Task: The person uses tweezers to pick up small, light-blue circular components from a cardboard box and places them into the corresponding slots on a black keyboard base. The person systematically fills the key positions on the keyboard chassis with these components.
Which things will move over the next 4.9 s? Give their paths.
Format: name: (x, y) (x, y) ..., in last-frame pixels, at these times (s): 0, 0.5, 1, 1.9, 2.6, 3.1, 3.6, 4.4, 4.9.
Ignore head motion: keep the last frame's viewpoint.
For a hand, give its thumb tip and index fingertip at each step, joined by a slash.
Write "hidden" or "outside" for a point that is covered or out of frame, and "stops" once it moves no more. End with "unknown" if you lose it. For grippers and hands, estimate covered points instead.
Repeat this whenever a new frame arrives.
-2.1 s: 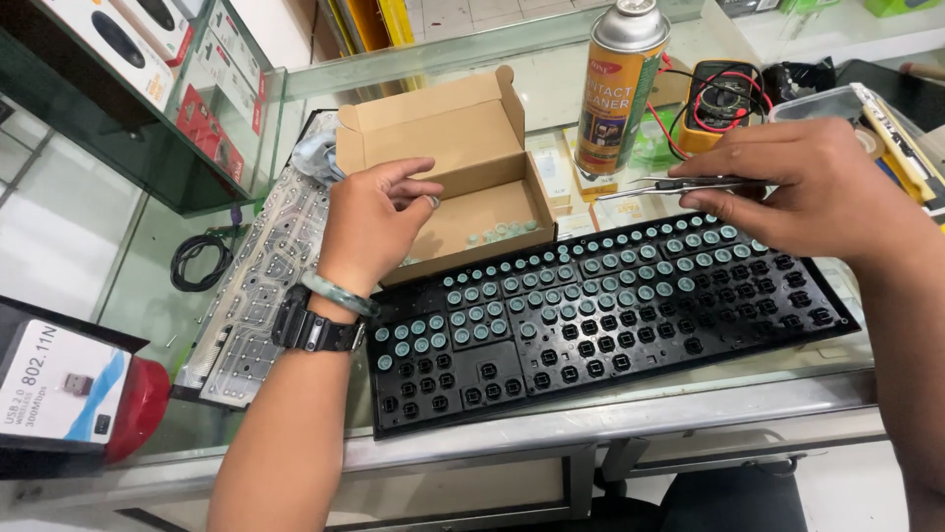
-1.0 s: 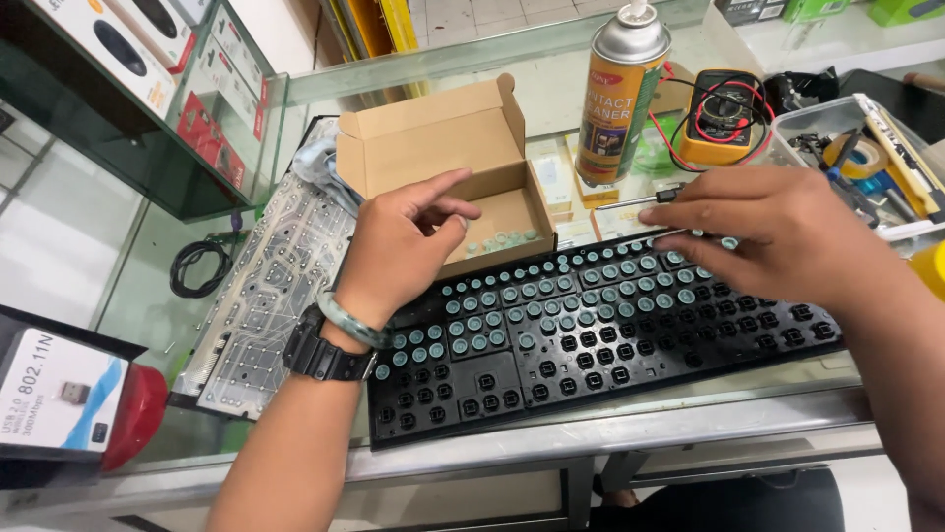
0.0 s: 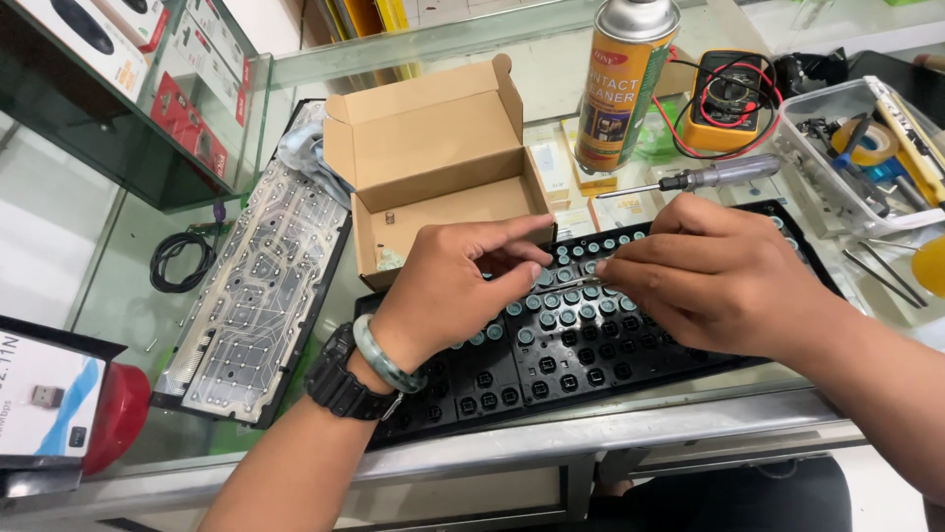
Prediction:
metal tweezers: (576, 282) (574, 278) (576, 279) (580, 281) (593, 281) (584, 282) (616, 260) (765, 255) (761, 259)
light-blue rubber dome: (542, 276) (542, 277) (546, 276) (546, 280) (546, 279) (547, 281) (567, 260) (712, 281) (711, 285)
left hand: (531, 267)/(554, 219) (531, 269)/(557, 221) (536, 270)/(556, 230) (536, 271)/(556, 239) (533, 267)/(553, 239) (533, 273)/(553, 240) (508, 249)/(540, 227) (455, 227)/(461, 232) (460, 230)/(460, 234)
right hand: (618, 283)/(602, 271) (615, 278)/(600, 268) (610, 281)/(601, 267) (610, 282)/(602, 268) (618, 285)/(607, 271) (616, 280)/(601, 271) (635, 256)/(628, 260) (780, 256)/(758, 265) (776, 261)/(753, 267)

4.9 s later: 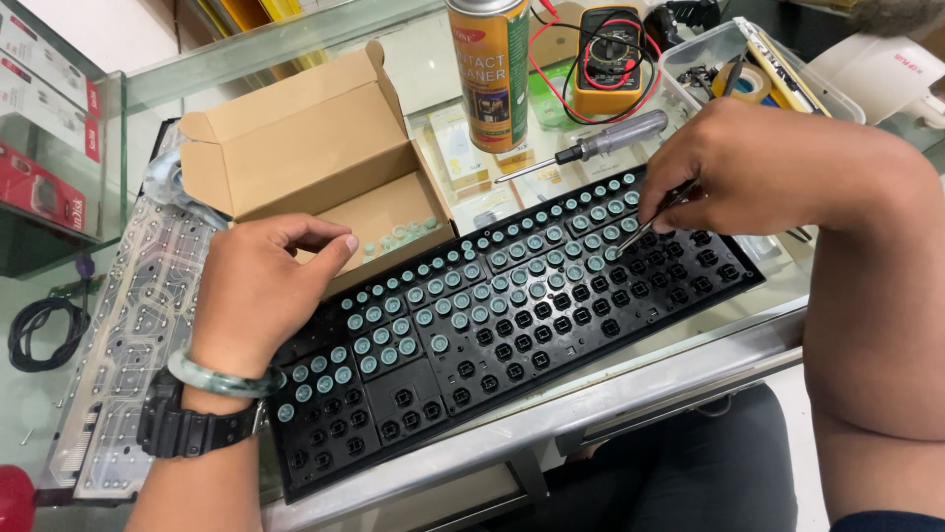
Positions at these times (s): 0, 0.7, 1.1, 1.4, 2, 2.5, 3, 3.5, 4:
metal tweezers: (653, 219) (654, 219) (652, 219) (654, 218) (653, 217) (652, 217) (651, 218) (659, 195) (606, 190)
left hand: (348, 241)/(350, 245) (348, 239)/(351, 237) (352, 240)/(353, 238) (354, 242)/(354, 238) (356, 243)/(357, 239) (357, 245)/(359, 240) (358, 247)/(359, 242) (353, 245)/(353, 237) (346, 266)/(343, 262)
right hand: (666, 219)/(648, 227) (663, 220)/(648, 227) (661, 222)/(648, 228) (663, 220)/(651, 226) (659, 221)/(650, 229) (657, 224)/(646, 228) (656, 223)/(649, 229) (652, 212)/(636, 207) (607, 204)/(592, 188)

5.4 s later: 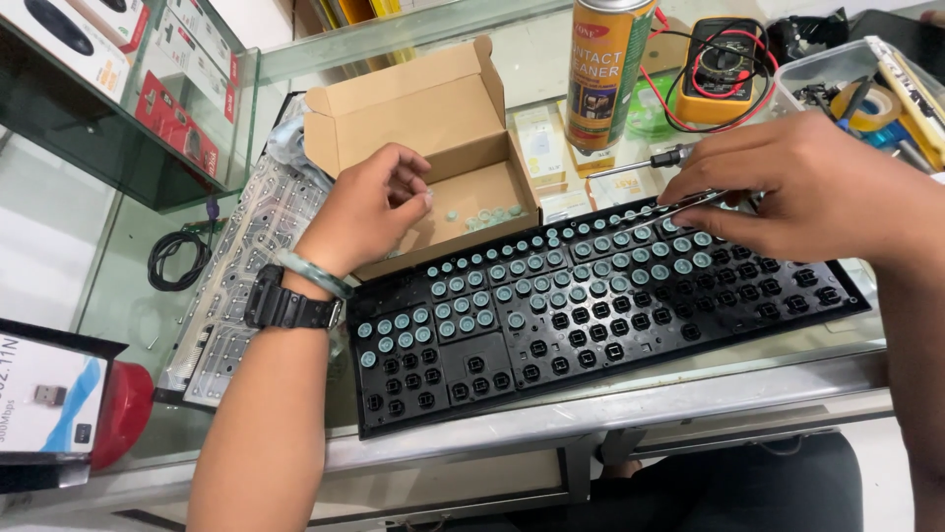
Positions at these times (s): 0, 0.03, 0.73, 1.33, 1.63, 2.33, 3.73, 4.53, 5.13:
metal tweezers: (685, 205) (686, 203) (685, 206) (678, 213) (676, 213) (609, 240) (615, 216) (775, 237) (775, 234)
light-blue rubber dome: hidden hidden hidden hidden hidden (464, 207) (565, 217) (722, 253) (722, 254)
left hand: (425, 200)/(426, 176) (428, 201)/(429, 178) (428, 192)/(429, 196) (431, 194)/(437, 202) (411, 185)/(417, 201) (464, 206)/(473, 195) (489, 212)/(493, 204) (466, 217)/(459, 224) (469, 221)/(458, 227)
right hand: (677, 222)/(669, 210) (677, 222)/(669, 210) (677, 224)/(666, 211) (675, 228)/(661, 212) (673, 229)/(658, 212) (617, 243)/(603, 231) (633, 215)/(629, 213) (788, 228)/(778, 235) (790, 229)/(777, 229)

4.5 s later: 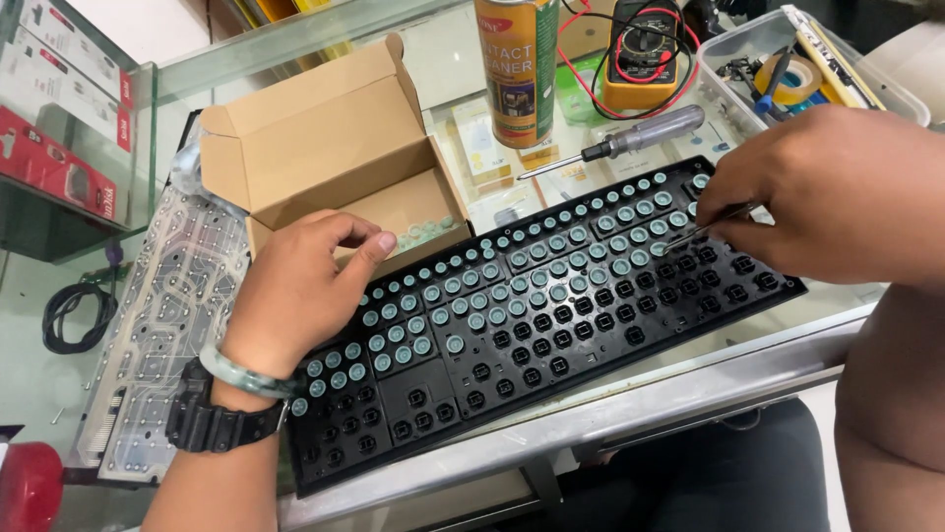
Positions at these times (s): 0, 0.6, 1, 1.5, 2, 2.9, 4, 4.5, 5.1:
metal tweezers: (709, 226) (709, 223) (710, 223) (678, 167) (636, 169) (598, 187) (561, 231) (565, 230) (493, 276)
light-blue rubber dome: (380, 234) (380, 234) (380, 234) (380, 234) hidden hidden (374, 235) (376, 225) (457, 277)
left hand: (388, 240)/(385, 245) (392, 243)/(384, 249) (394, 246)/(387, 250) (353, 246)/(354, 219) (386, 230)/(389, 226) (371, 213)/(352, 163) (371, 235)/(378, 209) (379, 222)/(388, 201) (444, 272)/(458, 217)
right hand: (720, 217)/(712, 223) (722, 217)/(710, 217) (718, 222)/(706, 223) (672, 170)/(670, 164) (634, 173)/(631, 158) (593, 202)/(589, 187) (567, 239)/(557, 227) (567, 236)/(557, 227) (522, 275)/(501, 268)

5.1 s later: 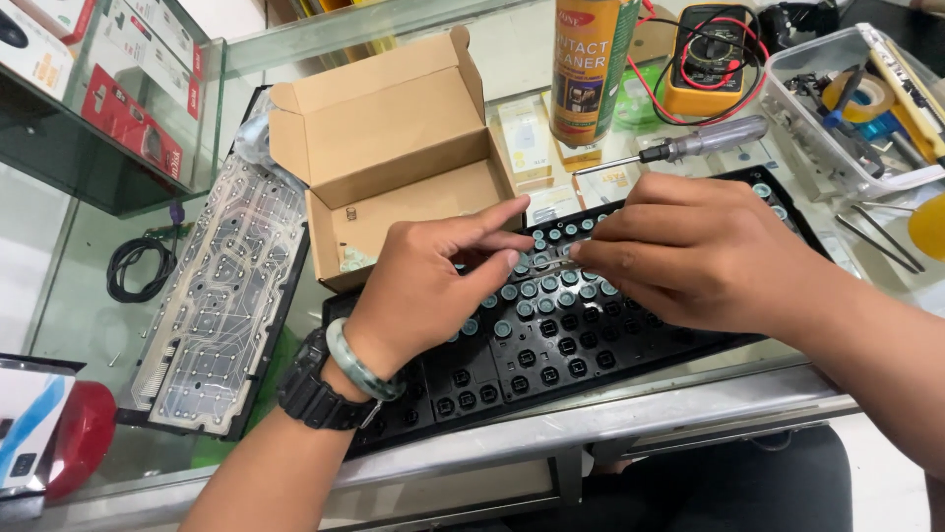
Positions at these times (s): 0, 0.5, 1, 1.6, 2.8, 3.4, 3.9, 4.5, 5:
metal tweezers: (564, 260) (563, 262) (564, 264) (572, 271) (567, 275) (619, 210) (833, 247) (801, 257) (803, 262)
light-blue rubber dome: (521, 260) (523, 264) (524, 262) hidden hidden (569, 216) (762, 235) (742, 250) (742, 254)
left hand: (507, 255)/(527, 203) (511, 258)/(528, 201) (514, 259)/(535, 208) (539, 279)/(530, 278) (533, 273)/(525, 268) (474, 227)/(473, 216) (383, 206)/(385, 178) (403, 216)/(395, 192) (405, 222)/(398, 193)
right hand: (593, 261)/(573, 252) (596, 260)/(579, 252) (598, 258)/(587, 251) (597, 264)/(592, 264) (599, 278)/(590, 270) (644, 214)/(639, 220) (836, 249)/(846, 249) (814, 270)/(813, 255) (812, 275)/(810, 260)

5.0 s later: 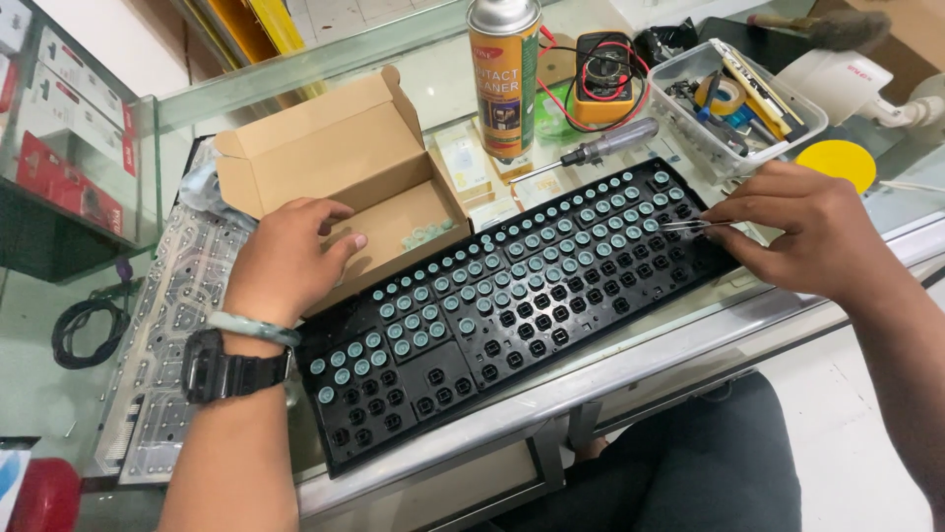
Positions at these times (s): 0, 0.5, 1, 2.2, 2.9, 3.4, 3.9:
metal tweezers: (698, 225) (700, 222) (701, 224) (623, 85) (613, 130) (608, 138) (599, 148)
left hand: (359, 240)/(350, 216) (362, 244)/(355, 219) (364, 243)/(356, 220) (417, 240)/(416, 239) (433, 251)/(413, 254) (380, 213)/(385, 212) (365, 227)/(360, 227)
right hand: (707, 233)/(703, 222) (711, 233)/(709, 219) (715, 233)/(714, 221) (615, 80)/(625, 71) (605, 134)/(614, 121) (602, 141)/(609, 129) (595, 154)/(600, 143)

